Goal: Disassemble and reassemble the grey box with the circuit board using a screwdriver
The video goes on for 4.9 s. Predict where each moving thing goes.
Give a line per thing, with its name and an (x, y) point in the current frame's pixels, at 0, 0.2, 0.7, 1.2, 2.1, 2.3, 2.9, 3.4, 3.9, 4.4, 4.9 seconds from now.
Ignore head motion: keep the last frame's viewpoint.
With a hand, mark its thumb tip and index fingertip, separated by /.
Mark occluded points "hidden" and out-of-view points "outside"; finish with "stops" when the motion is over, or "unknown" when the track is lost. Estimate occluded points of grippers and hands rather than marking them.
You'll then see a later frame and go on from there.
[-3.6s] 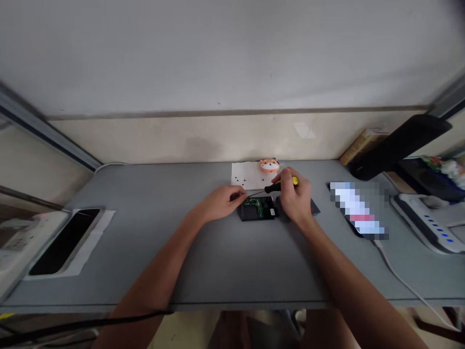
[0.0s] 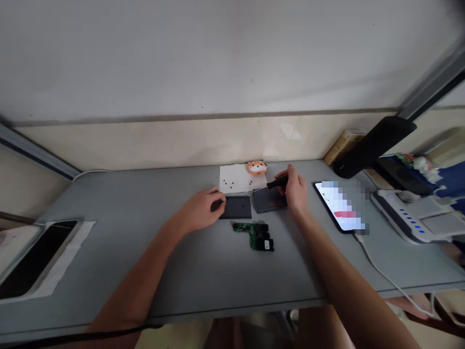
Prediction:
left hand: (223, 204)/(223, 210) (221, 204)/(220, 211) (220, 204)/(220, 210) (221, 204)/(221, 211) (253, 226)/(247, 221) (234, 203)/(233, 207) (222, 197)/(215, 212) stops

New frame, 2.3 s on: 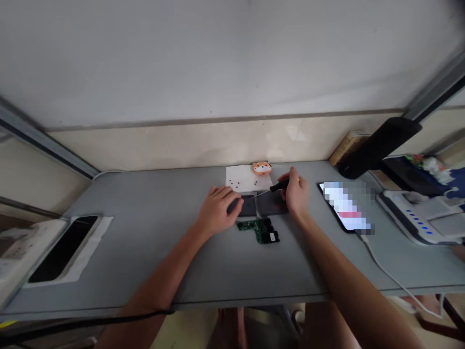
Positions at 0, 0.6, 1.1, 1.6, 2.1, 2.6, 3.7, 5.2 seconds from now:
left hand: (240, 201)/(239, 205) (229, 196)/(222, 210) stops

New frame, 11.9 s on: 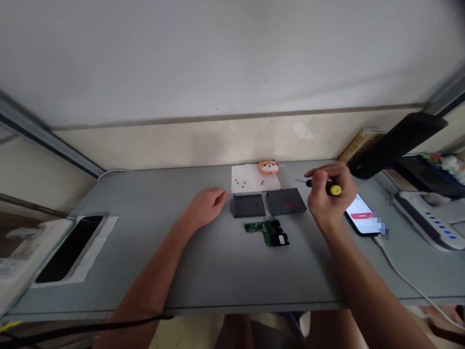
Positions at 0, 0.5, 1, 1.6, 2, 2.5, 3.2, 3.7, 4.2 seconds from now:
black and yellow screwdriver: (320, 185) (297, 187) (297, 188) (290, 192) (289, 191) (293, 221) (285, 200) (270, 207) (267, 209)
green circuit board: (272, 232) (272, 232) (272, 232) (272, 232) (272, 232) (271, 232) (263, 193) (254, 204) (252, 206)
left hand: (225, 193)/(221, 205) (236, 210)/(233, 183) (237, 220)/(239, 187) stops
right hand: (324, 167)/(319, 184) (280, 182)/(284, 188) (287, 187)/(282, 188) (277, 188)/(274, 190) (279, 188)/(274, 190) (278, 210)/(272, 211) (268, 209)/(268, 201) (258, 212)/(257, 205) (258, 214)/(257, 207)

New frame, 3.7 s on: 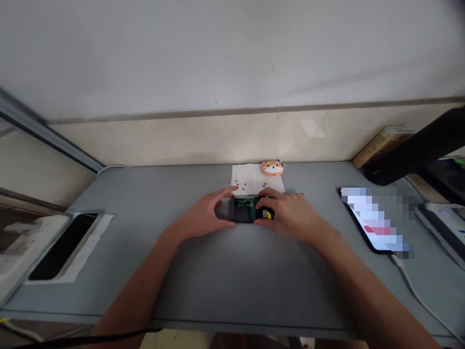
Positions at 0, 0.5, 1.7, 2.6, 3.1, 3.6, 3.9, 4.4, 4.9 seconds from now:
black and yellow screwdriver: (270, 214) (267, 216) (292, 181) (296, 184) (293, 187) (293, 188) (295, 188) (295, 183) (286, 190)
left hand: (235, 224)/(237, 189) (235, 224)/(237, 191) (259, 222)/(261, 195) (257, 222)/(255, 205) (253, 203)/(255, 205) (256, 202)/(252, 208) (255, 201)/(252, 207) (256, 199)/(252, 205) (264, 229)/(260, 195)
right hand: (258, 219)/(257, 210) (257, 221)/(257, 212) (293, 165)/(284, 182) (312, 158)/(295, 181) (310, 158)/(293, 183) (310, 160)/(293, 185) (312, 160)/(294, 185) (307, 159)/(298, 178) (279, 176)/(284, 188)

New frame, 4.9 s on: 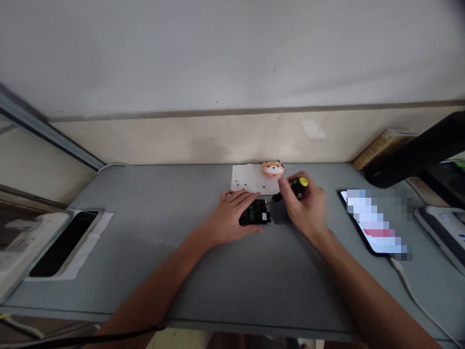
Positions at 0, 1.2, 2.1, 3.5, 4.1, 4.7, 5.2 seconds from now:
black and yellow screwdriver: (286, 192) (285, 192) (279, 178) (280, 181) (278, 184) (286, 186) (287, 184)
left hand: (264, 230)/(261, 195) (260, 223)/(261, 200) (258, 222)/(257, 209) stops
right hand: (279, 178)/(284, 189) (278, 179)/(284, 189) (270, 164)/(275, 176) (299, 158)/(280, 172) (290, 167)/(286, 181) (282, 170)/(287, 181) (288, 169)/(287, 183)

